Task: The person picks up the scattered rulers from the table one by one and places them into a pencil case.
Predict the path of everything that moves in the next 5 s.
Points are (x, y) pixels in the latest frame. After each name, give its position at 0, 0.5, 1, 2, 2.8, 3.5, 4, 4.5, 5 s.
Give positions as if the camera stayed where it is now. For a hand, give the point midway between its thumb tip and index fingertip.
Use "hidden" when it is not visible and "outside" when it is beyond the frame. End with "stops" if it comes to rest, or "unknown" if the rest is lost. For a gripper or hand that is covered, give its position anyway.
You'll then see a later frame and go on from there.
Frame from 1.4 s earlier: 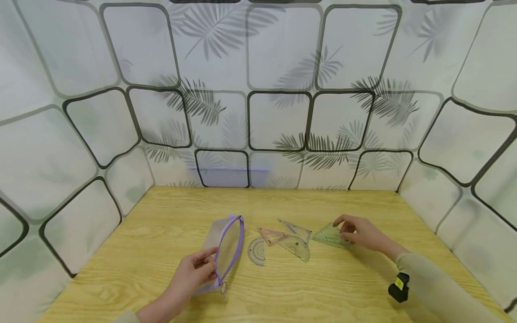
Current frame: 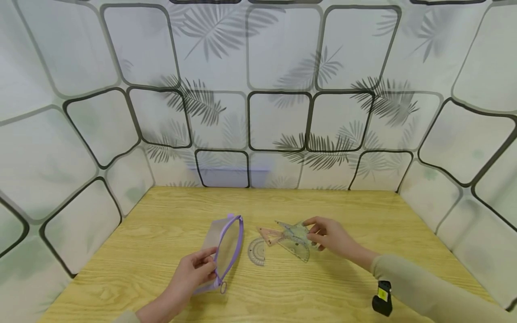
green triangle ruler: (299, 232) (285, 236) (272, 234) (247, 234) (236, 236) (232, 238) (231, 239) (230, 242) (230, 244)
right hand: (305, 229) (293, 234) (278, 231) (255, 229) (246, 230) (239, 230) stops

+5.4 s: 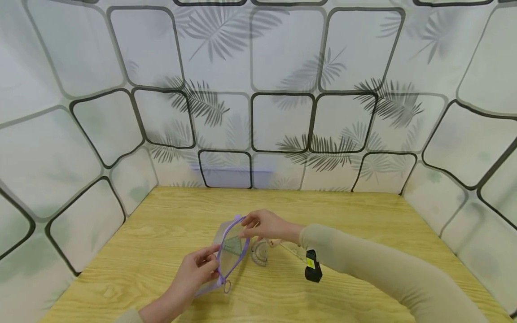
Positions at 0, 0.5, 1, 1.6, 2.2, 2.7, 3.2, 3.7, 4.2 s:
right hand: (241, 230) (247, 230) (254, 230) (264, 230) (276, 232) (284, 233) (289, 232) stops

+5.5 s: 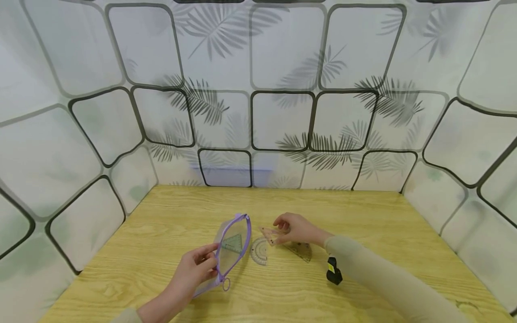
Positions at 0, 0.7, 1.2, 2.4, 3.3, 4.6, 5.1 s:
pink triangle ruler: (272, 236) (272, 236) (273, 236) (276, 236) (279, 235) (283, 231) (284, 232)
right hand: (274, 233) (269, 236) (269, 236) (276, 235) (281, 230) (285, 227) (288, 229)

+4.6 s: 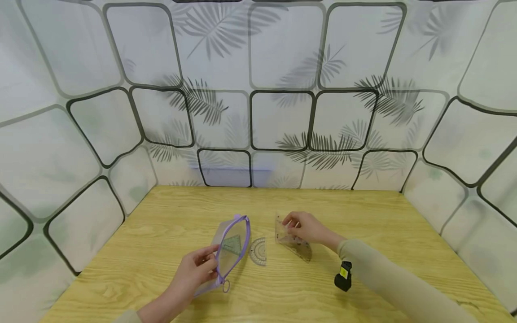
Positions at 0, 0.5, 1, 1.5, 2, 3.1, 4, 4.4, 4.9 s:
pink triangle ruler: (283, 231) (284, 233) (283, 236) (285, 236) (283, 236) (259, 236) (241, 243) (236, 245) (231, 248)
right hand: (285, 227) (288, 229) (288, 235) (288, 233) (288, 234) (265, 233) (250, 238) (244, 239) (240, 238)

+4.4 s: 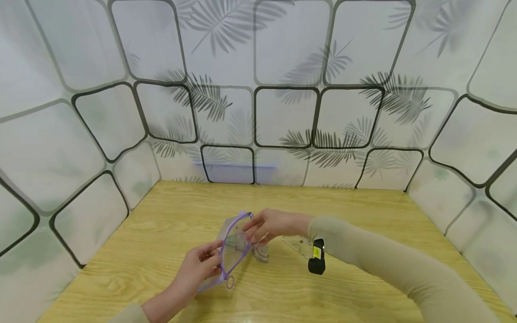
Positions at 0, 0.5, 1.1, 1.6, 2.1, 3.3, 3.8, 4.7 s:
pink triangle ruler: (239, 241) (234, 244) (231, 247) (232, 253) stops
right hand: (247, 235) (243, 234) (237, 238) (240, 240) (245, 239) (257, 235) (265, 230) (281, 230)

